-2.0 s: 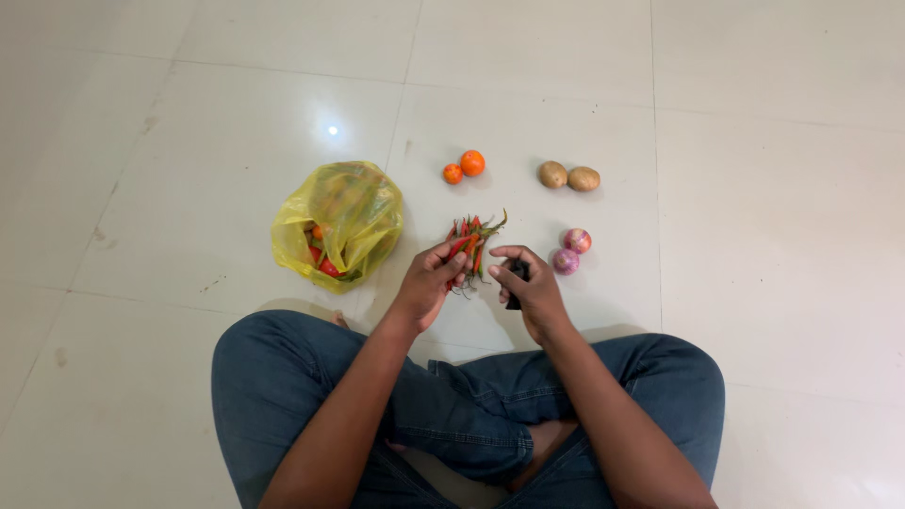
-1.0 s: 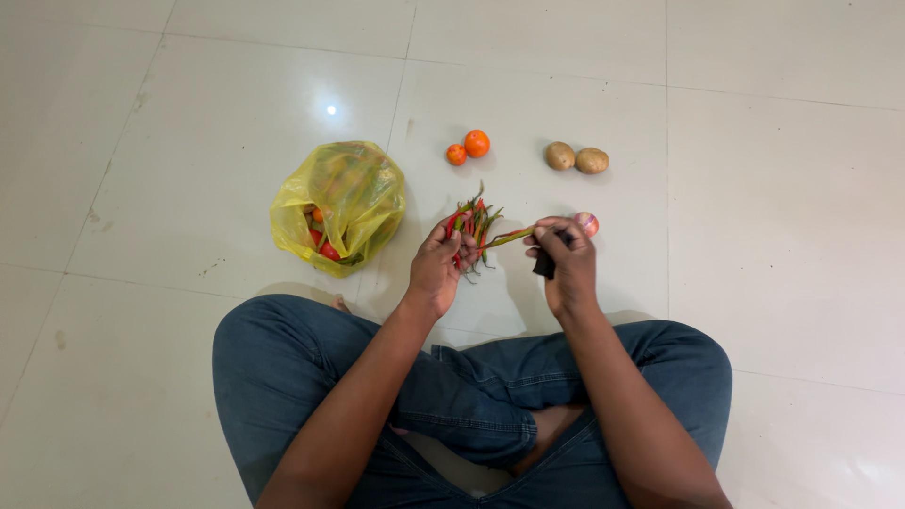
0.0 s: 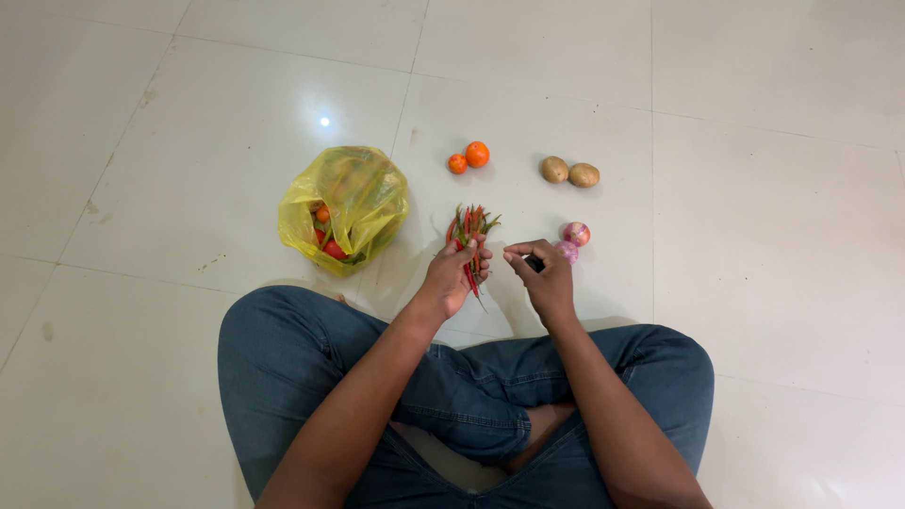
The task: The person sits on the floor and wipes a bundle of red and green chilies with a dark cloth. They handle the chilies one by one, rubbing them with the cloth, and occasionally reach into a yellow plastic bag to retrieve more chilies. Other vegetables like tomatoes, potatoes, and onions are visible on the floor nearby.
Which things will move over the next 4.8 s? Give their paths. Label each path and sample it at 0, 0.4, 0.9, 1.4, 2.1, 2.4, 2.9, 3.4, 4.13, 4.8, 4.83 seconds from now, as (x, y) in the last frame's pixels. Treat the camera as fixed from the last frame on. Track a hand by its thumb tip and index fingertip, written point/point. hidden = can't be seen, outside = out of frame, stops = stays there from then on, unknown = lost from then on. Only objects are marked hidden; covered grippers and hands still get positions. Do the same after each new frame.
dark cloth: (534, 263) (488, 291) (508, 303) (516, 291) (520, 264) (527, 264) (504, 254) (515, 258) (549, 249) (512, 256) (510, 258)
curved red chili: (470, 273) (462, 266) (462, 247) (501, 222) (491, 220) (519, 245) (500, 234) (522, 240) (520, 257) (513, 231) (514, 231)
left hand: (472, 242)/(480, 240) (463, 242)/(462, 236) (412, 219)/(454, 226) (474, 245)/(468, 242) (483, 249)/(479, 243) (504, 274)/(497, 260) (492, 263)/(484, 255) (494, 270)/(489, 256) (498, 275)/(491, 255) (489, 264)/(492, 251) (490, 266)/(493, 253)
right hand: (506, 259)/(510, 252) (470, 291)/(477, 277) (484, 277)/(481, 277) (503, 259)/(498, 255) (525, 253)/(515, 244) (523, 250)/(523, 246) (516, 264)/(505, 237) (507, 262)/(510, 241) (546, 244)/(548, 236) (519, 267)/(511, 241) (514, 269)/(509, 244)

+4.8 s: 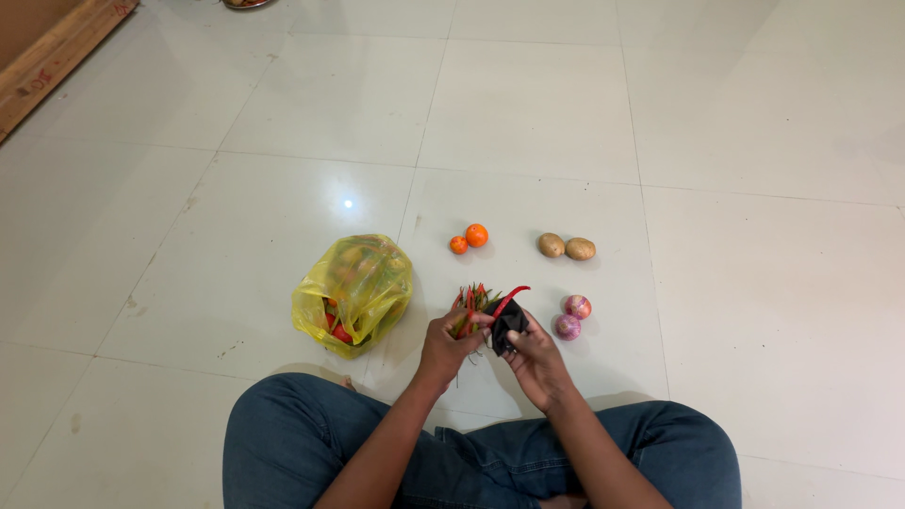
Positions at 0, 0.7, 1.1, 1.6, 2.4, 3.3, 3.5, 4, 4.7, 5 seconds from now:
dark cloth: (506, 325) (508, 324) (513, 323) (523, 319) (548, 306) (534, 312) (530, 310) (525, 308) (503, 301) (508, 306)
curved red chili: (508, 298) (516, 309) (519, 320) (503, 360) hidden hidden hidden hidden (431, 291) (431, 291)
handful of red and green chilies: (460, 324) (469, 329) (471, 330) (474, 330) (442, 301) (434, 304) (436, 307) (446, 317) (469, 314) (458, 314)
left hand: (486, 334)/(489, 321) (493, 341)/(481, 318) (498, 344)/(491, 325) (500, 342)/(498, 338) (450, 308)/(443, 308) (436, 312)/(427, 307) (441, 312)/(439, 308) (452, 314)/(462, 312) (484, 317)/(478, 320) (468, 311)/(476, 318)
right hand: (511, 336)/(504, 310) (508, 322)/(510, 309) (508, 321)/(504, 309) (514, 317)/(514, 305) (543, 300)/(542, 291) (534, 303)/(527, 295) (531, 304)/(525, 295) (527, 305)/(521, 291) (486, 303)/(491, 292) (491, 308)/(495, 300)

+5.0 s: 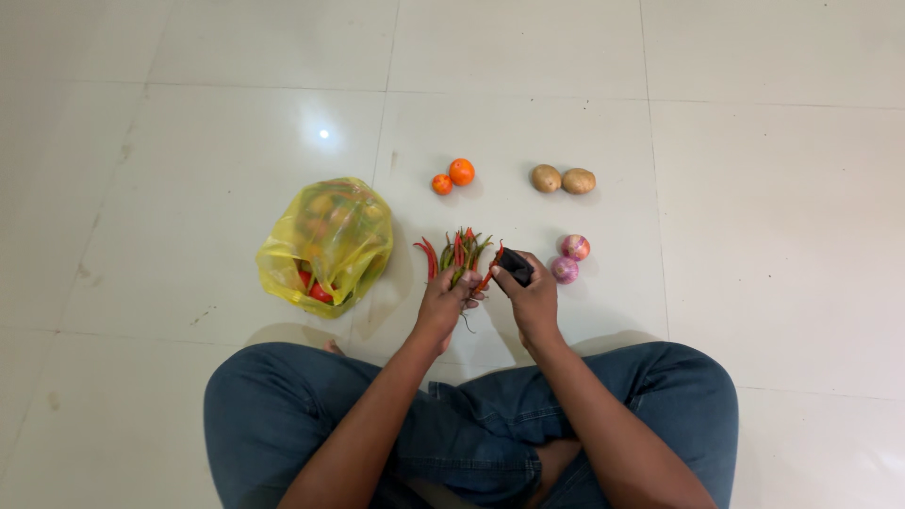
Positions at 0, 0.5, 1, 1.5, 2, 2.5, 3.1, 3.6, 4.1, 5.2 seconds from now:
dark cloth: (513, 266) (522, 269) (527, 261) (524, 261) (509, 253) (489, 262) (509, 259) (528, 256) (507, 264) (515, 262)
orange-red chili: (491, 271) (496, 275) (500, 265) (504, 255) (497, 244) (499, 240) (506, 253) (506, 264) stops
left hand: (469, 272)/(478, 278) (465, 272)/(462, 271) (471, 278)/(481, 280) (472, 272)/(487, 284) (477, 281)/(473, 277) (475, 278)/(470, 274) (478, 277)/(476, 284) (480, 281)/(484, 286) (479, 287)/(471, 284) (483, 288)/(487, 291)
right hand: (495, 270)/(499, 260) (503, 267)/(507, 258) (510, 257)/(515, 245) (511, 253)/(515, 241) (519, 268)/(507, 233) (484, 276)/(481, 250) (503, 258)/(503, 241) (520, 250)/(516, 242) (501, 257)/(497, 253) (508, 256)/(505, 249)

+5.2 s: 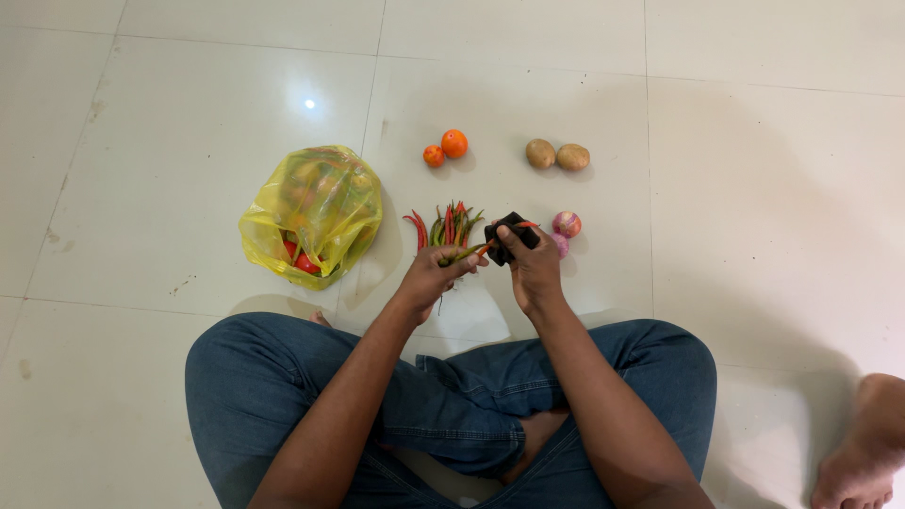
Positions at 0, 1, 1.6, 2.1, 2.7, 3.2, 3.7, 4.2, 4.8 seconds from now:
dark cloth: (509, 236) (531, 233) (527, 236) (505, 230) (508, 232) (507, 231) (493, 242) (494, 245) (499, 233)
orange-red chili: (502, 238) (441, 222) hidden hidden hidden hidden hidden hidden hidden
slender green chili: hidden hidden hidden (447, 223) (503, 224) (501, 227) (501, 216) (495, 216) (511, 208)
handful of red and green chilies: (454, 256) (425, 245) (419, 236) (443, 230) hidden hidden hidden hidden hidden
left hand: (477, 261)/(481, 265) (438, 254)/(424, 255) (423, 242)/(417, 230) (452, 230)/(459, 218) (465, 232)/(472, 239) (465, 237)/(468, 243) (474, 246)/(473, 249) (475, 248)/(469, 247) (463, 241)/(472, 246)
right hand: (503, 230)/(500, 223) (532, 219)/(529, 214) (528, 224)/(522, 215) (507, 229)/(503, 219) (504, 230)/(505, 221) (503, 232)/(503, 221) (487, 238)/(486, 233) (489, 237)/(487, 230) (500, 230)/(493, 225)

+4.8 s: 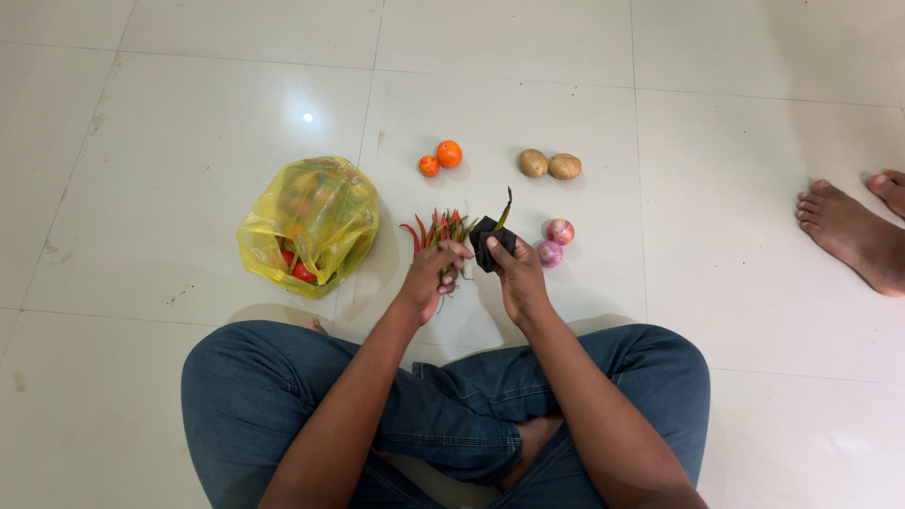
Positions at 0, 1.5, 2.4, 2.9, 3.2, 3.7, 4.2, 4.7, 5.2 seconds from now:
dark cloth: (491, 243) (503, 239) (501, 243) (493, 250) (543, 228) (544, 235) (529, 242) (516, 258) (485, 243)
slender green chili: (502, 219) (485, 248) (478, 253) (470, 258) (444, 232) (430, 244) hidden hidden hidden
green chili: hidden hidden hidden hidden (423, 255) (418, 262) (419, 251) (401, 235) (437, 216)
left hand: (456, 252)/(465, 256) (471, 266)/(464, 262) (470, 272)/(449, 256) (469, 277)/(451, 258) (443, 259)/(436, 251) (431, 264)/(420, 261) (427, 253)/(421, 249) (411, 251)/(418, 244) (441, 242)/(443, 231)
right hand: (491, 241)/(485, 236) (499, 234)/(497, 232) (501, 236)/(496, 231) (489, 241)/(486, 241) (548, 216)/(543, 214) (550, 218)/(543, 223) (536, 229)/(529, 228) (524, 243)/(512, 244) (507, 230)/(496, 231)

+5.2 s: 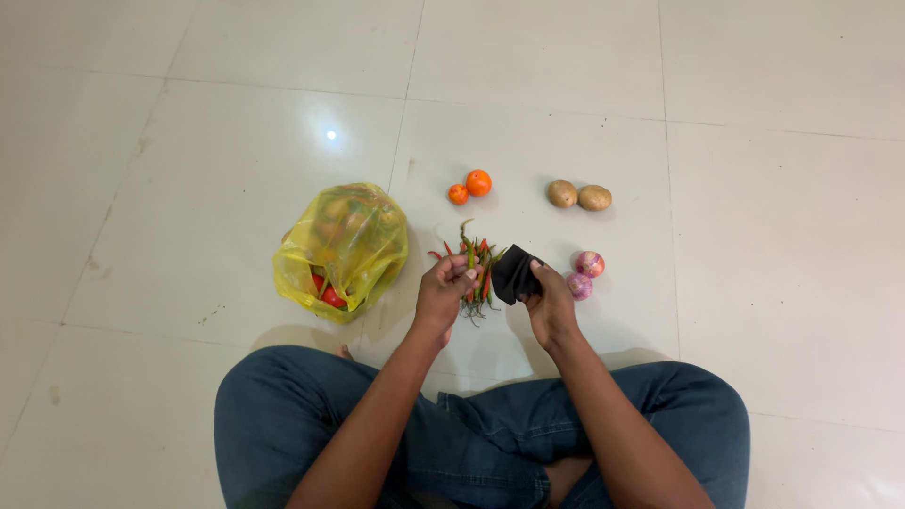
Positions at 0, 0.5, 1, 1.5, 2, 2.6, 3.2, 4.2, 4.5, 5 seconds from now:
dark cloth: (515, 274) (511, 270) (503, 276) (518, 266) (503, 277) (498, 282) (505, 278) (526, 266) (515, 272) (528, 267)
green chili: (468, 246) (486, 252) (509, 248) (511, 268) (511, 266) (511, 267) (510, 262) (503, 276) (505, 268) (506, 276)
left hand: (472, 273)/(473, 260) (483, 279)/(478, 256) (489, 286)/(478, 265) (488, 290)/(473, 266) (485, 292)/(466, 262) (484, 293)/(463, 262) (481, 293)/(468, 260) (489, 293)/(490, 282) (483, 286)/(489, 281) (488, 290)/(497, 296)
right hand: (537, 263)/(526, 263) (536, 270)/(519, 257) (506, 271)/(498, 268) (517, 262)/(514, 258) (497, 273)/(494, 269) (493, 277)/(490, 276) (504, 269)/(500, 270) (520, 259)/(519, 261) (510, 266)/(507, 262) (531, 257)/(525, 253)

